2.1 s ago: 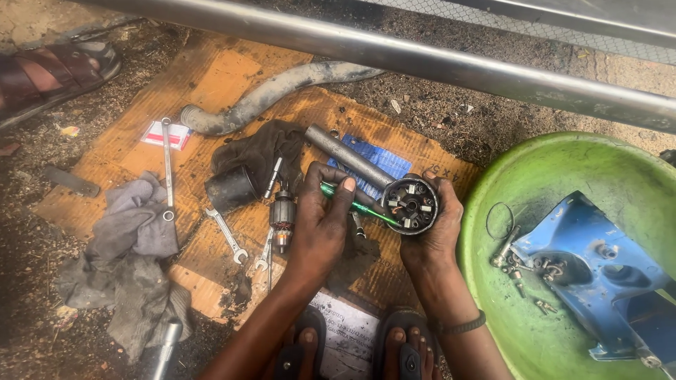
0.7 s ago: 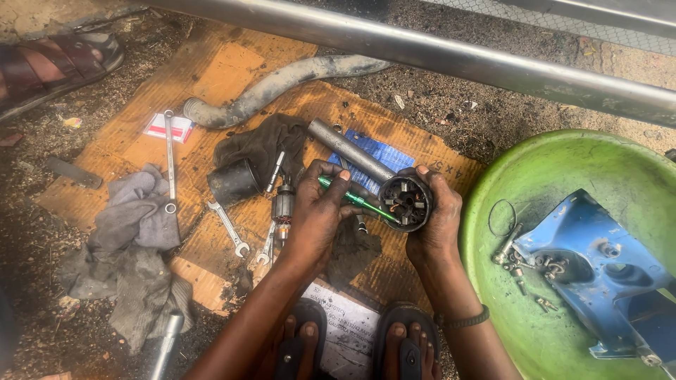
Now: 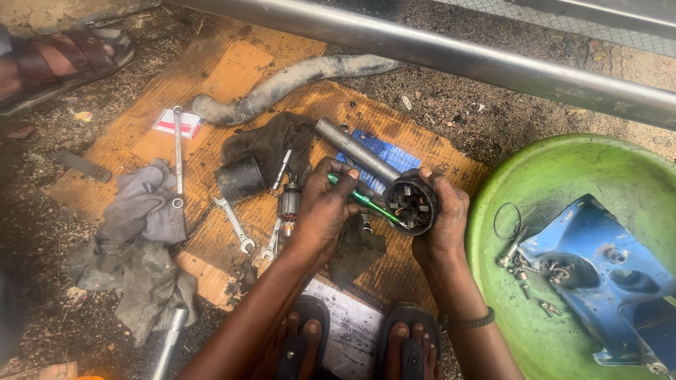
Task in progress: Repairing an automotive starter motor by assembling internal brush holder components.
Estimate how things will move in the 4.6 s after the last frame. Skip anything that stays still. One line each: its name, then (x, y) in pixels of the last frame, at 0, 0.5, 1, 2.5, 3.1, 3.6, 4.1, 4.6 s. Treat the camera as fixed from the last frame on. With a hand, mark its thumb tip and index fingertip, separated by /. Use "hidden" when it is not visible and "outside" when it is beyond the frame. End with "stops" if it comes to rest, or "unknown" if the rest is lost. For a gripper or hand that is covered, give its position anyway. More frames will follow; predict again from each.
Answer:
round starter motor brush holder housing: (410, 205) (417, 205) (419, 206) (415, 205) (411, 197) (407, 169) (407, 168) (406, 163)
green screwdriver: (365, 201) (366, 202) (365, 203) (366, 202) (366, 192) (365, 162) stops
left hand: (352, 171)/(354, 171) (357, 175)/(355, 176) (356, 181)/(355, 180) (356, 173)/(358, 174) (358, 165)/(358, 163) (355, 134)/(356, 128) (356, 132)/(358, 132) (365, 135)/(365, 133)
right hand: (431, 174)/(410, 175) (449, 179)/(434, 177) (448, 179)/(434, 177) (448, 178)/(431, 176) (439, 169)/(422, 166) (433, 140)/(414, 140) (433, 141)/(412, 141) (432, 141)/(404, 141)

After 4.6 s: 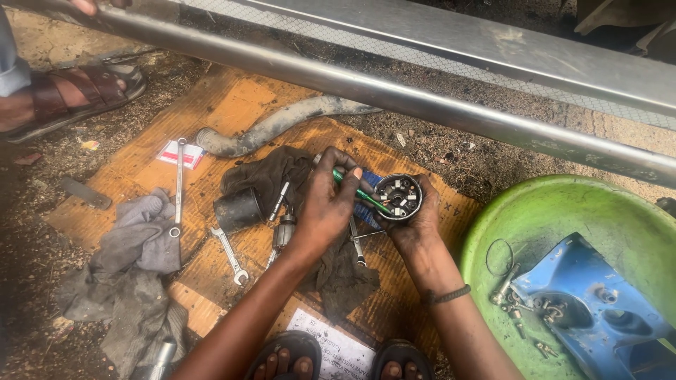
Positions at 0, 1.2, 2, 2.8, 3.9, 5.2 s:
green screwdriver: (361, 193) (351, 191) (350, 191) (349, 194) (349, 200) (349, 201)
left hand: (358, 172)/(358, 170) (343, 165)/(340, 167) (341, 167)/(341, 168) (344, 172)/(342, 172) (343, 178)/(343, 178) (343, 178)/(344, 181)

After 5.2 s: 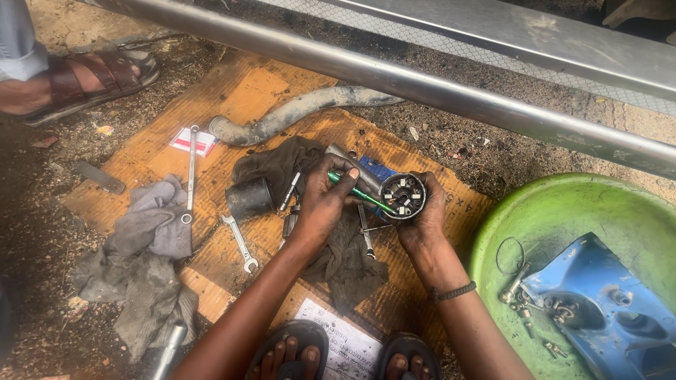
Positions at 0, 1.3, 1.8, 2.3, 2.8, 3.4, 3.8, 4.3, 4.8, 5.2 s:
round starter motor brush holder housing: (402, 196) (395, 211) (386, 217) (381, 217) (377, 215) (379, 218) (379, 225) (377, 233) (384, 232) (375, 231)
green screwdriver: (361, 193) (355, 205) (348, 203) (349, 200) (352, 195) (358, 200) (357, 207) (355, 214) (355, 202) (354, 199)
left hand: (356, 170)/(357, 173) (375, 196)/(378, 185) (371, 209)/(377, 197) (375, 211)/(381, 197) (377, 208)/(379, 200) (376, 214)/(381, 218) (376, 223)/(383, 224) (370, 227)/(379, 224) (376, 221)/(387, 215) (372, 217)/(383, 217)
right hand: (425, 174)/(412, 175) (413, 191)/(401, 189) (409, 198)/(394, 199) (400, 198)/(386, 198) (380, 226)/(382, 215) (385, 231)/(382, 216) (384, 237)/(379, 227) (377, 253)/(373, 244) (381, 239)/(378, 212) (377, 238)/(374, 226)

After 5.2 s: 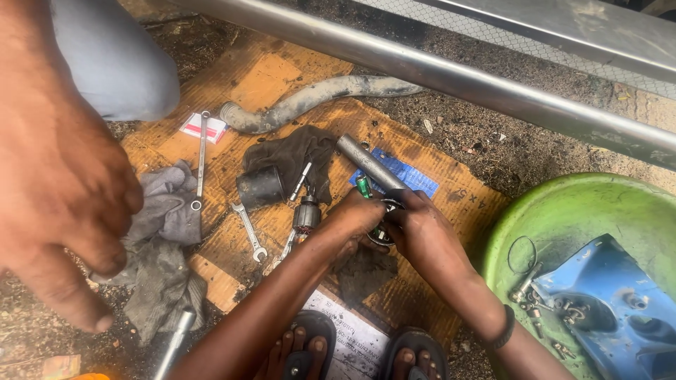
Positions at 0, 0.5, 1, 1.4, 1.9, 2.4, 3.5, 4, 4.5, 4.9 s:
round starter motor brush holder housing: (386, 222) (389, 221) (389, 217) (385, 213) (380, 205) (374, 202) (375, 207) (364, 207) (358, 207) (352, 209)
green screwdriver: (364, 189) (366, 190) (362, 188) (363, 187) (348, 185) (341, 181) (340, 190) (323, 200) stops
left hand: (383, 207)/(394, 208) (384, 208)/(391, 205) (385, 203)/(399, 198) (386, 202)/(400, 199) (369, 199)/(380, 184) (370, 187)/(379, 177) (365, 202)/(361, 182) (355, 204)/(366, 212) (353, 206)/(357, 211) (349, 208)/(356, 209)
right hand: (388, 229)/(385, 216) (388, 234)/(381, 221) (388, 224)/(384, 213) (391, 216)/(388, 208) (378, 220)/(372, 206) (377, 239)/(376, 203) (360, 237)/(373, 180) (357, 235)/(367, 183) (353, 234)/(355, 217) (346, 238)/(351, 194)

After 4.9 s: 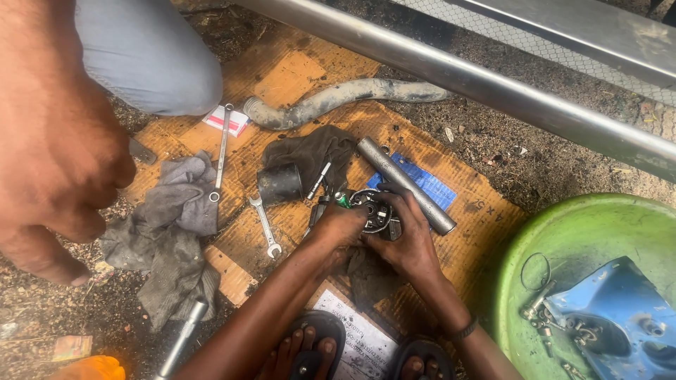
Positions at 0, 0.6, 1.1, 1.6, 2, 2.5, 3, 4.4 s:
round starter motor brush holder housing: (373, 211) (369, 211) (371, 202) (377, 202) (379, 202) (386, 213) (397, 212) (410, 203)
green screwdriver: (343, 202) (343, 199) (357, 206) (363, 207) (352, 194) (363, 194) (386, 191) (375, 177)
left hand: (369, 209)/(375, 211) (368, 207)/(368, 209) (372, 210)/(349, 189) (379, 212)/(358, 197) (373, 196)/(372, 188) (379, 199)/(369, 196) (393, 213)/(382, 207) (393, 196)/(390, 195)
right hand: (365, 239)/(375, 196) (377, 226)/(385, 193) (381, 208)/(390, 183) (381, 208)/(392, 191) (400, 200)/(400, 184) (400, 196)/(392, 199) (411, 195)/(402, 190) (396, 231)/(402, 210)

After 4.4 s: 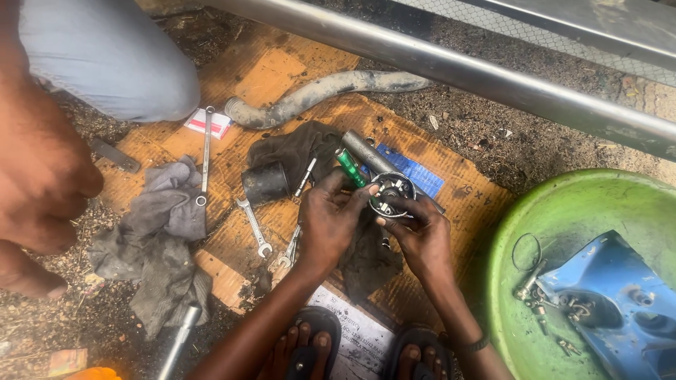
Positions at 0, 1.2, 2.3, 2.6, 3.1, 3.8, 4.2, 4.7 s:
round starter motor brush holder housing: (392, 195) (406, 208) (396, 220) (396, 225) (396, 219) stops
green screwdriver: (353, 172) (355, 209) (388, 239) (392, 241) (398, 227) (396, 215) (397, 220) (397, 222)
left hand: (372, 190)/(369, 188) (366, 215)/(373, 208) (351, 219)/(390, 220) (358, 220)/(372, 230) (346, 225)/(387, 213) (372, 219)/(382, 208) (365, 217)/(385, 205) (376, 222)/(388, 213)
right hand: (381, 224)/(385, 202) (437, 201)/(412, 189) (411, 200)/(392, 197) (407, 202)/(392, 199) (413, 200)/(397, 201) (421, 195)/(402, 197) stops

